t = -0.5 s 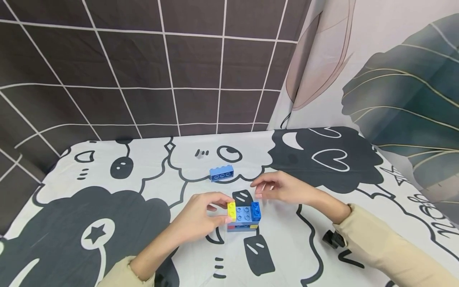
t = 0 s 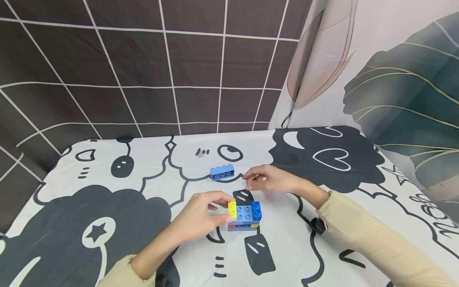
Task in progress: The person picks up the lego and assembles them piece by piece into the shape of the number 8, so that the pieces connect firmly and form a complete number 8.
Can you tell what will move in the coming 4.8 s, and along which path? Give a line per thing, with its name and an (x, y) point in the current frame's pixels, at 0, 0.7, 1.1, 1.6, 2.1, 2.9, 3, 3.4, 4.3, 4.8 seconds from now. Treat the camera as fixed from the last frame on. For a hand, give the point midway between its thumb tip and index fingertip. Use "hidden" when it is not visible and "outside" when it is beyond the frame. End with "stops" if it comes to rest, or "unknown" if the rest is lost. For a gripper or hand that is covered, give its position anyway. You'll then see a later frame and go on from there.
light blue 2x4 lego brick: (222, 172) (222, 172) (222, 172) (225, 181) (231, 185) (245, 183) (247, 184) (247, 194) (245, 205) (245, 205)
right hand: (249, 184) (236, 167) (233, 169) (235, 177) (241, 185) (259, 183) (260, 184) (262, 194) (259, 208) (259, 208)

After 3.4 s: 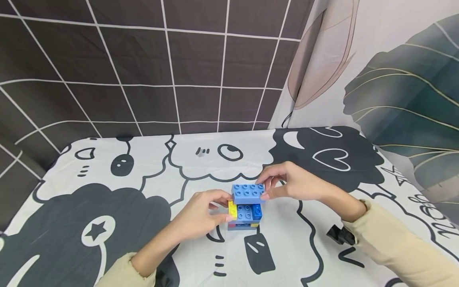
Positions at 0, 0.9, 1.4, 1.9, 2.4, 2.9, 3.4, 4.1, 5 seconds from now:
light blue 2x4 lego brick: (248, 194) (246, 204) (246, 204) (246, 204) (246, 204) (246, 204) (245, 205) (245, 206) hidden
right hand: (262, 193) (259, 207) (260, 208) (259, 206) (260, 207) stops

